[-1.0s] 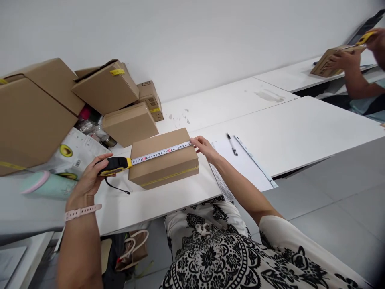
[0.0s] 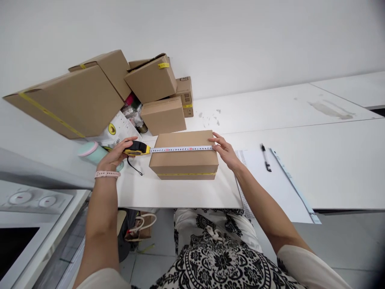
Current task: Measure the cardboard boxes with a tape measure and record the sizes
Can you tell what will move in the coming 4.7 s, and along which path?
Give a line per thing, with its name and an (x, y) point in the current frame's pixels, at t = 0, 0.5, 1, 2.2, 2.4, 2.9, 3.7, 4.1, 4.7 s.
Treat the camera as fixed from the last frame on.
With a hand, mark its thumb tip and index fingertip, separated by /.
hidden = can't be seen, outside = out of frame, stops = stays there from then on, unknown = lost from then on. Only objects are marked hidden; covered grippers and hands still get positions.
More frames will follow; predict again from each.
yellow and black tape measure: (137, 149) (134, 152) (190, 223) (208, 224) (198, 220) (148, 179) (164, 193) (211, 229) (229, 244)
plain cardboard box with yellow tape strip: (184, 156) (184, 156) (184, 156) (184, 156) (184, 156) (184, 156) (196, 155) stops
left hand: (135, 142)/(138, 139) (132, 146)/(137, 142) (187, 239)/(196, 201) (205, 225)/(210, 195) (194, 232)/(196, 191) (145, 186)/(144, 170) (146, 194)/(163, 169) (204, 222)/(217, 198) (226, 248)/(226, 206)
right hand: (213, 145)/(208, 141) (216, 144)/(217, 148) (204, 123)/(209, 127) (201, 131)/(203, 135) (211, 120)/(206, 126) (225, 161)/(218, 158) (230, 137)/(228, 126) (220, 121)/(215, 122) (211, 130)/(214, 134)

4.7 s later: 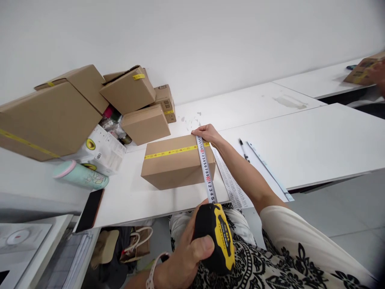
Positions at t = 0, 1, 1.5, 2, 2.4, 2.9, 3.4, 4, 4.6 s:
yellow and black tape measure: (215, 237) (174, 162) (120, 178) (120, 149) (158, 135) stops
plain cardboard box with yellow tape strip: (178, 161) (178, 161) (177, 164) (178, 158) (172, 151) (164, 151) stops
black and clear pen: (244, 150) (244, 150) (244, 150) (244, 150) (244, 150) (239, 142) (241, 146) (236, 139) (242, 132)
left hand: (205, 238)/(207, 201) (185, 177)/(161, 141) (103, 189)/(114, 167) (108, 148)/(114, 138) (165, 142)/(150, 121) (227, 162)/(231, 155) (235, 166)/(234, 157) (233, 164)/(231, 154) (234, 164)/(231, 154)
right hand: (190, 133)/(194, 137) (220, 155)/(210, 146) (207, 181)/(210, 159) (199, 135)/(203, 140) (193, 138)/(196, 140) (238, 151)/(239, 148) (237, 144)/(234, 142) (227, 138)/(226, 139) (229, 140)/(231, 144)

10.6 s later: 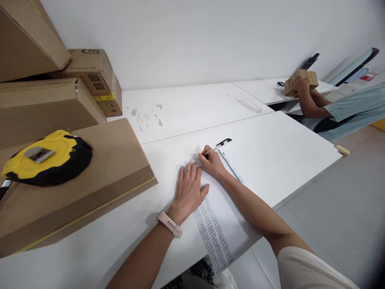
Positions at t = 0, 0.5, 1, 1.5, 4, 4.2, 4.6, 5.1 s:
yellow and black tape measure: (48, 158) (48, 158) (48, 158) (48, 158) (48, 158) (48, 158) (60, 158) outside
plain cardboard box with yellow tape strip: (73, 186) (73, 186) (73, 186) (73, 186) (73, 186) (83, 183) (98, 179) (111, 253)
black and clear pen: (215, 148) (216, 148) (216, 147) (216, 146) hidden hidden hidden (204, 178)
right hand: (199, 155)/(204, 157) (200, 155)/(204, 157) (201, 155)/(204, 157) (201, 155)/(205, 157) (132, 133)/(126, 129) unknown

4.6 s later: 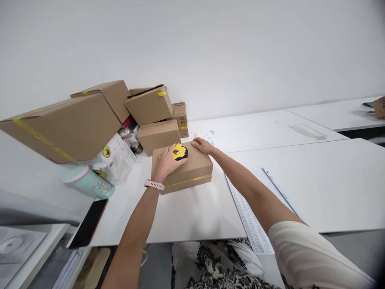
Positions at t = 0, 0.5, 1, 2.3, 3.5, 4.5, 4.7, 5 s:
yellow and black tape measure: (180, 153) (196, 194) (192, 197) (128, 196) (155, 230) (177, 250) (183, 257) (180, 255)
plain cardboard box with yellow tape strip: (182, 168) (196, 198) (198, 202) (198, 202) (188, 179) (190, 182) stops
left hand: (187, 159)/(176, 144) (204, 206)/(195, 178) (184, 193)/(190, 185) (122, 188)/(130, 184) (135, 237)/(152, 216) (180, 254)/(171, 227) (185, 261)/(178, 230) (175, 256)/(179, 232)
right hand: (192, 143)/(193, 142) (212, 168)/(211, 164) (228, 183)/(232, 196) (222, 187)/(215, 184) (205, 198)/(204, 186) (204, 152)/(204, 154) (205, 155)/(206, 157) (205, 155)/(208, 156)

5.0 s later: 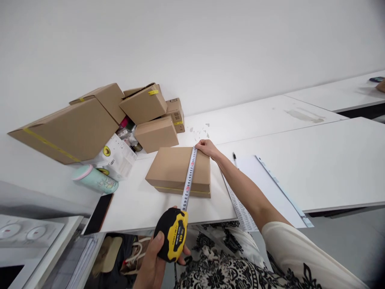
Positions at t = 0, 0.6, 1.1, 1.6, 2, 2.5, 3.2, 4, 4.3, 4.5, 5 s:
yellow and black tape measure: (172, 234) (155, 226) (138, 189) (122, 185) (182, 206) (204, 211) (224, 220) (172, 157) (175, 159) (174, 158) (181, 124)
plain cardboard box with yellow tape strip: (179, 171) (179, 171) (181, 172) (187, 165) (188, 163) (188, 163) (188, 163) (188, 163) (188, 163) (188, 163) hidden
left hand: (162, 231)/(171, 215) (144, 230)/(152, 206) (126, 188)/(136, 179) (115, 191)/(119, 173) (175, 203)/(182, 188) (207, 218)/(202, 194) (237, 243)/(216, 200) (187, 169)/(169, 143) (189, 162)/(164, 148) (189, 163)/(163, 151) (192, 132)/(175, 117)
right hand: (195, 148)/(198, 148) (207, 137)/(204, 140) (210, 153)/(204, 158) (225, 144)/(220, 144) (213, 126)/(207, 126) (197, 134)/(198, 137) (193, 138)/(202, 140) (249, 155)/(251, 160) (238, 161)/(238, 162) (225, 143)/(215, 144) unknown

